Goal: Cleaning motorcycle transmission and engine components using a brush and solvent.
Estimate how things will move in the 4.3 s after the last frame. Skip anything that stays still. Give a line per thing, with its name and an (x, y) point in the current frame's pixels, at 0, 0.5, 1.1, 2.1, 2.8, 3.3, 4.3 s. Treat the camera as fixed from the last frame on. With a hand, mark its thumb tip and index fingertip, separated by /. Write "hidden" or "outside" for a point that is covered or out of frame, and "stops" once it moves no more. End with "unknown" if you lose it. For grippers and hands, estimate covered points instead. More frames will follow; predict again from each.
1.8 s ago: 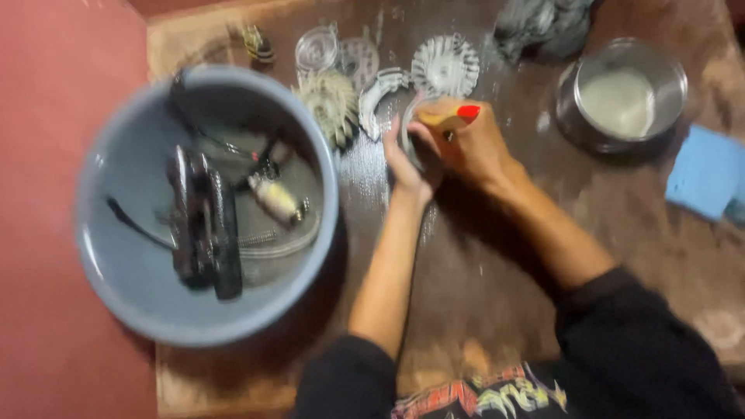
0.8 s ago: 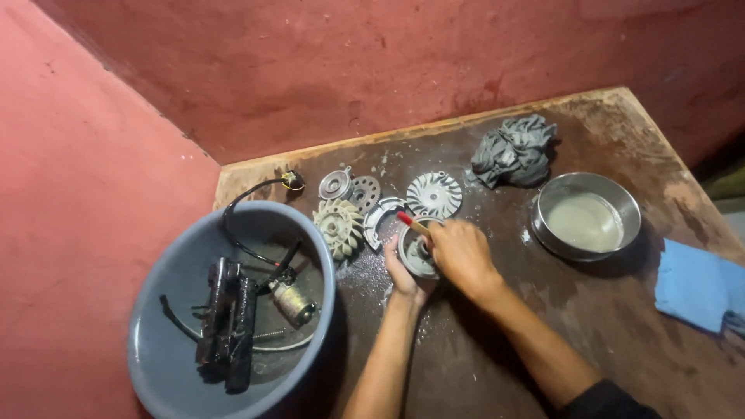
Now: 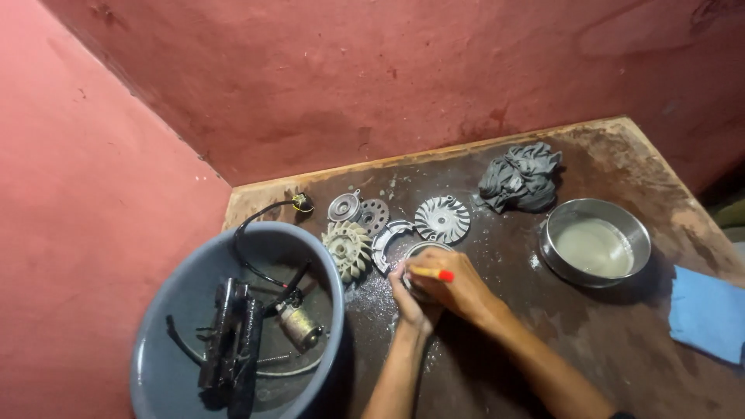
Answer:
round metal flywheel drum: (427, 265) (427, 276) (424, 273) (439, 289) (439, 297) (434, 291) (435, 286)
wooden paintbrush with red tip: (426, 274) (434, 263) (446, 254) (482, 208) (424, 214) (506, 211) (644, 222)
left hand: (400, 265)/(438, 265) (408, 267)/(426, 257) (399, 273)/(426, 259) (439, 274)/(450, 266) (421, 269)/(441, 272) (417, 270)/(441, 272) (425, 271)/(451, 273)
right hand: (417, 277)/(411, 269) (417, 270)/(418, 267) (432, 264)/(443, 263) (441, 231)/(459, 217) (406, 237)/(417, 236) (477, 229)/(480, 221) (624, 232)/(625, 235)

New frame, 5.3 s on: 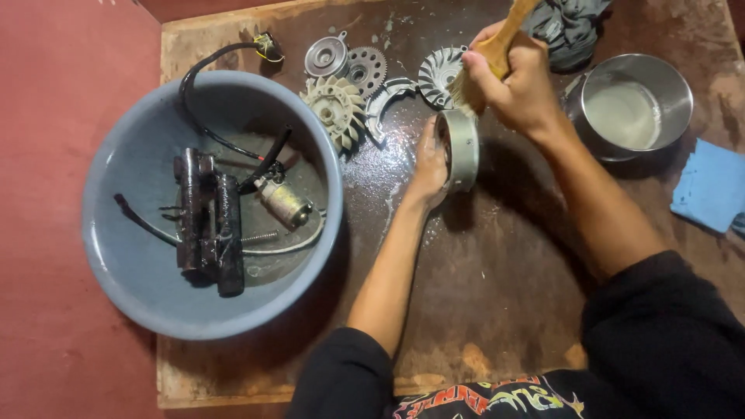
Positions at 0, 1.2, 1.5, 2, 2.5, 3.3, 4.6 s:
wooden paintbrush with red tip: (497, 49) (505, 91) (481, 96) (472, 64) (512, 101) (526, 60) (601, 95)
left hand: (459, 132)/(460, 115) (452, 181)/(471, 120) (455, 148)/(457, 116) (462, 149)/(454, 119) (464, 155)/(457, 120) (464, 138)/(465, 114) (463, 143)/(469, 132)
right hand: (472, 61)/(476, 58) (462, 129)/(465, 122) (446, 109)/(452, 104) (445, 87)/(450, 84) (462, 150)/(462, 144) (488, 83)/(483, 86) (559, 98)/(574, 79)

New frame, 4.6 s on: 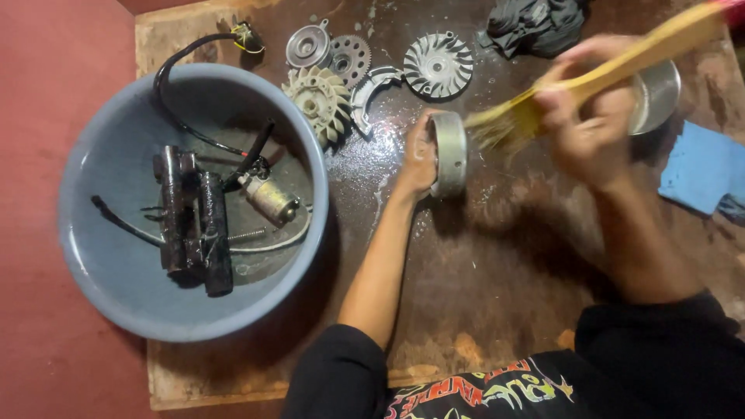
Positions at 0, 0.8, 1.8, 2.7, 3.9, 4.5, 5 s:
round metal flywheel drum: (448, 154) (445, 152) (459, 112) (444, 133) (416, 118) stops
wooden paintbrush with red tip: (588, 81) (497, 87) (514, 54) (466, 35) (467, 134) (540, 65) (515, 73)
left hand: (449, 133)/(454, 122) (456, 136)/(456, 119) (404, 103)/(450, 96) (404, 107)/(442, 102) (384, 100)/(431, 86) stops
right hand: (544, 86)/(560, 65) (469, 102)/(484, 77) (466, 112)/(501, 78) (481, 3)/(450, 28) (435, 126)/(429, 90) (470, 98)/(482, 67) (452, 98)/(458, 89)

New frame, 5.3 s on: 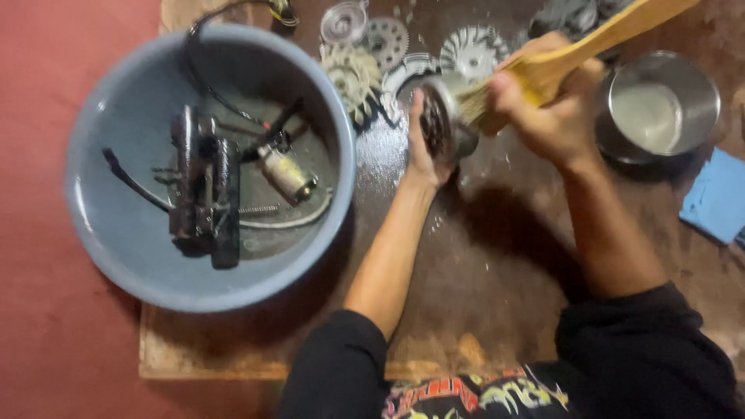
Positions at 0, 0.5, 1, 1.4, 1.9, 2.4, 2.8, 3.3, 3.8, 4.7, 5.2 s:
round metal flywheel drum: (448, 118) (456, 121) (452, 129) (457, 120) (445, 113) (437, 98) (447, 91) (458, 93) (470, 104) (464, 96) (467, 92)
wooden paintbrush with red tip: (559, 64) (520, 64) (499, 97) (501, 9) (552, 67) (586, 79) (601, 71) (551, 76) (544, 85) (503, 133) (508, 129)
left hand: (414, 101)/(454, 84) (426, 96)/(478, 89) (421, 97)/(459, 90) (423, 89)/(467, 91) (412, 94)/(459, 81) (404, 95)/(444, 74) (406, 94)/(440, 75) (433, 95)/(433, 84) (465, 100)/(455, 97) (426, 99)/(448, 97) (427, 95)/(448, 94)
right hand: (509, 68)/(517, 68) (483, 94)/(485, 87) (453, 96)/(461, 85) (469, 22)/(470, 17) (503, 80)/(504, 75) (528, 73)/(515, 83) (554, 52)/(542, 60) (497, 84)/(497, 79) (508, 73)/(502, 80) (476, 125)/(483, 125) (481, 118)/(486, 120)

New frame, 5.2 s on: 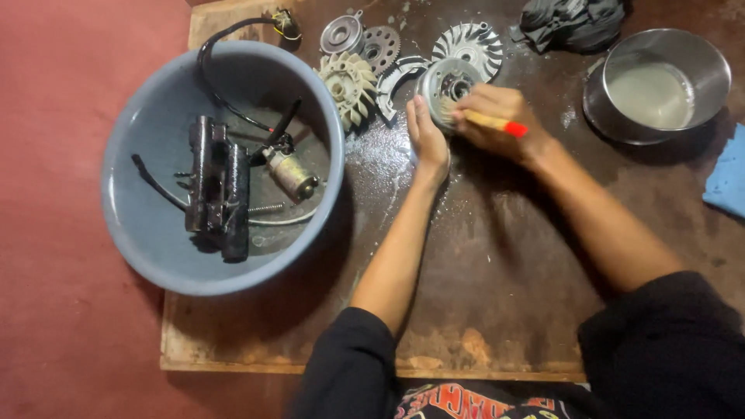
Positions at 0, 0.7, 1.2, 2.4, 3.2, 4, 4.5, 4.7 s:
wooden paintbrush with red tip: (483, 120) (492, 53) (496, 51) (506, 60) (502, 55) (497, 63) (519, 53) (516, 57)
left hand: (414, 98)/(435, 96) (430, 99)/(438, 105) (440, 102)/(427, 93) (438, 105)/(434, 102) (436, 106)/(427, 95) (437, 107)/(427, 94) (453, 113)/(441, 101) (455, 114)/(440, 99)
right hand: (456, 111)/(462, 113) (446, 62)/(456, 77) (480, 64)/(477, 61) (477, 58)/(475, 64) (470, 61)/(470, 71) (469, 79)/(477, 89) (486, 53)/(480, 65) (488, 59)/(491, 78)

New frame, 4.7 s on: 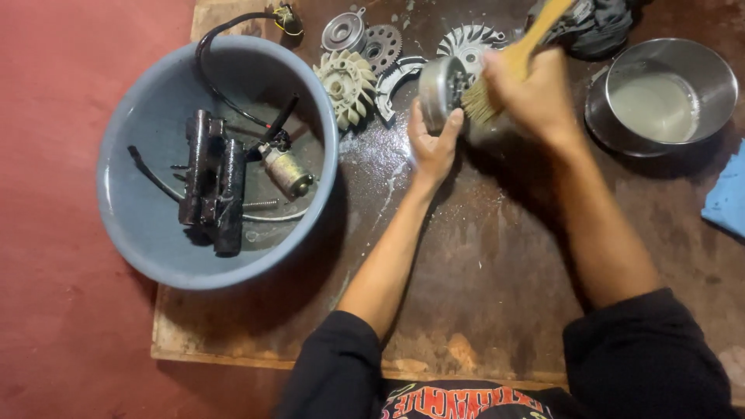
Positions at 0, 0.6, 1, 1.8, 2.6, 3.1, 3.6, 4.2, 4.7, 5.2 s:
wooden paintbrush with red tip: (518, 55) (666, 59) (682, 31) (508, 76) (515, 73) (504, 59) (515, 54) (475, 19) (523, 36) (535, 44)
left hand: (454, 113)/(439, 97) (455, 105)/(438, 98) (428, 95)/(427, 90) (436, 94)/(433, 90) (440, 93)/(437, 94) (438, 96)/(437, 94) (433, 93)/(432, 97) (419, 92)/(436, 107) (415, 97)/(435, 104) (437, 98)/(437, 101)
right hand: (489, 57)/(492, 76) (645, 69)/(665, 70) (623, 25)/(634, 9) (466, 76)/(473, 70) (474, 69)/(484, 73) (462, 67)/(474, 81) (479, 50)/(476, 60) (455, 26)/(473, 44) (493, 42)/(493, 61) (495, 48)/(493, 60)

